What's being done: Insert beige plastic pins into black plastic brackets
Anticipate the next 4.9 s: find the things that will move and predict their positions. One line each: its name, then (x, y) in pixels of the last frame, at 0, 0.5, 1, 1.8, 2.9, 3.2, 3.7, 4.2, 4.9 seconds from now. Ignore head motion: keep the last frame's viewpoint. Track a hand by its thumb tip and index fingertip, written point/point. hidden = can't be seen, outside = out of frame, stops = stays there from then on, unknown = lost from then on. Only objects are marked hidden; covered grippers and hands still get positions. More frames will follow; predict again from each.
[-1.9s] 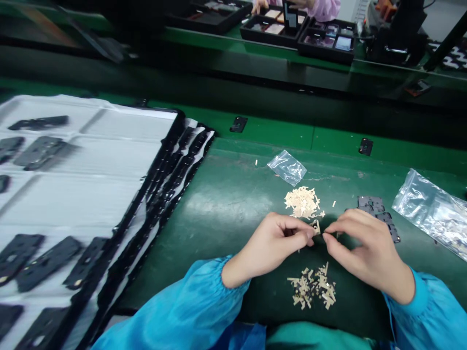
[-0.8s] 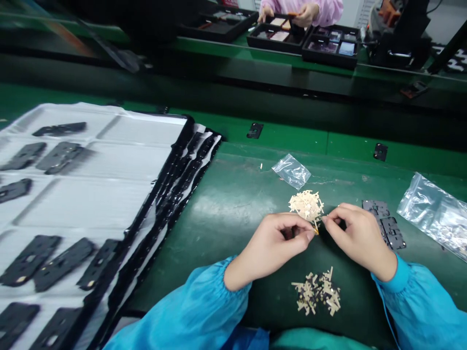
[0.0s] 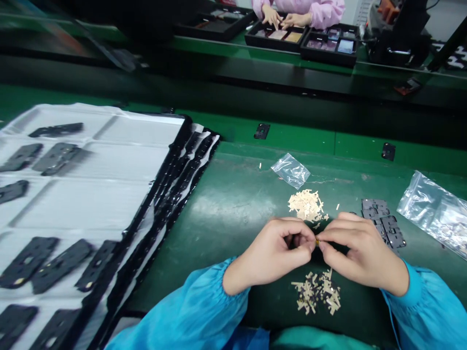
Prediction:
small beige and black pin: (317, 240) (318, 247) (318, 252) (317, 254) (321, 251) (317, 233) (317, 241) (318, 243) (321, 246)
left hand: (311, 245)/(313, 254) (308, 252)/(312, 260) (307, 257)/(310, 266) (306, 260)/(307, 266) (319, 260)/(318, 265) (313, 244)/(315, 252) (313, 248)/(309, 266) (311, 251)/(310, 266) (315, 254)/(315, 268)
right hand: (322, 244)/(315, 249) (323, 249)/(326, 261) (323, 255)/(333, 271) (323, 254)/(328, 266) (317, 254)/(328, 256) (325, 238)/(324, 235) (323, 244)/(322, 250) (322, 248)/(322, 252) (327, 241)/(325, 251)

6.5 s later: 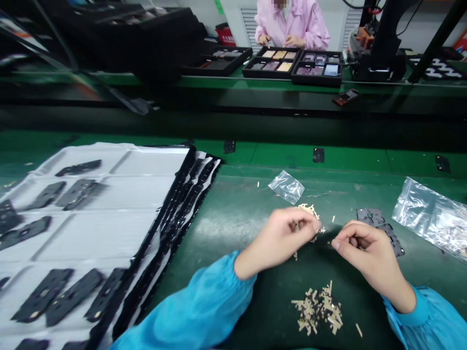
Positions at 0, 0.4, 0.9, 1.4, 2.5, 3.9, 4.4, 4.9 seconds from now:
black plastic bracket: (318, 155) (326, 152) (358, 222) (342, 247) (316, 231) stops
small beige and black pin: (328, 241) (331, 231) (358, 190) (333, 204) (328, 241) (328, 246) stops
left hand: (317, 218)/(319, 225) (329, 160)/(320, 157) (330, 232)/(342, 226) (332, 256)/(335, 241) (314, 239)/(315, 216) stops
right hand: (332, 242)/(335, 248) (334, 236)/(335, 232) (356, 214)/(355, 193) (336, 233)/(335, 206) (334, 243)/(335, 253) (332, 248)/(336, 256) stops

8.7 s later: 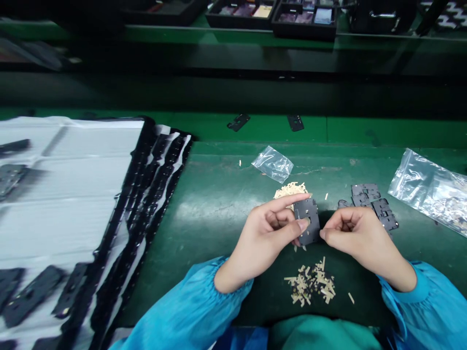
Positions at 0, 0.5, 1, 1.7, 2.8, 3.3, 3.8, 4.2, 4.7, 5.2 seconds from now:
small beige and black pin: hidden hidden hidden hidden hidden hidden (321, 255) (323, 251) (328, 252) (318, 241)
left hand: (310, 222)/(310, 196) (309, 220)/(309, 194) (306, 218)/(306, 192) (306, 218)/(301, 192) unknown
right hand: (322, 236)/(325, 241) (319, 233)/(324, 238) (315, 231)/(319, 237) (321, 227)/(325, 233) (365, 143)/(361, 157) (350, 222)/(349, 225) (331, 256)/(328, 258) (328, 252)/(332, 255) (335, 256)/(341, 258) (316, 243)/(328, 243)

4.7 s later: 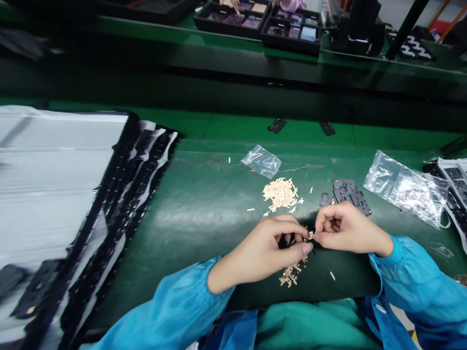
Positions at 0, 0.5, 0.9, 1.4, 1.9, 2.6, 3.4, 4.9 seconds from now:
small beige and black pin: (311, 236) (302, 225) (296, 229) (296, 232) (289, 212) (289, 213) (289, 212) (287, 209)
left hand: (311, 246)/(311, 245) (296, 228)/(300, 235) (292, 232)/(296, 238) (290, 234)/(294, 244) (284, 210)/(292, 215) (286, 213)/(295, 220) (282, 216)/(287, 223) (284, 213)/(290, 215)
right hand: (317, 239)/(322, 240) (300, 226)/(311, 226) (296, 230)/(307, 228) (291, 237)/(305, 233) (303, 231)/(312, 231) (293, 213)/(295, 216) (293, 208)/(290, 210) (291, 210)/(293, 213)

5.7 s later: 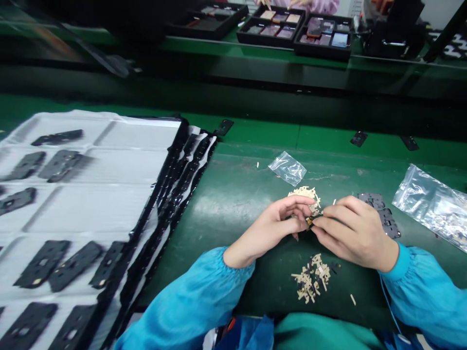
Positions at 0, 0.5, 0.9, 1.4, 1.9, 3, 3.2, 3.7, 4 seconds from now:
black plastic bracket: (359, 139) (359, 139) (359, 139) (359, 139) (381, 140) (308, 205) (309, 211) (313, 214) (313, 214)
small beige and black pin: (309, 222) (314, 215) (318, 206) (319, 210) hidden (329, 205) (329, 218) (329, 219) (328, 222)
left hand: (307, 225)/(316, 209) (310, 217)/(319, 208) (314, 216)/(316, 209) (314, 222)/(316, 228) (310, 212)/(311, 203) (314, 205)/(309, 219) (315, 210)/(310, 220) (316, 216)/(314, 229) (316, 216)/(314, 229)
right hand: (321, 227)/(316, 223) (319, 211)/(319, 217) (319, 207)/(319, 208) (317, 207)/(322, 210) (376, 149)/(388, 125) (330, 216)/(333, 204) (335, 218)/(336, 220) (333, 221)/(335, 230) (332, 223)/(333, 232)

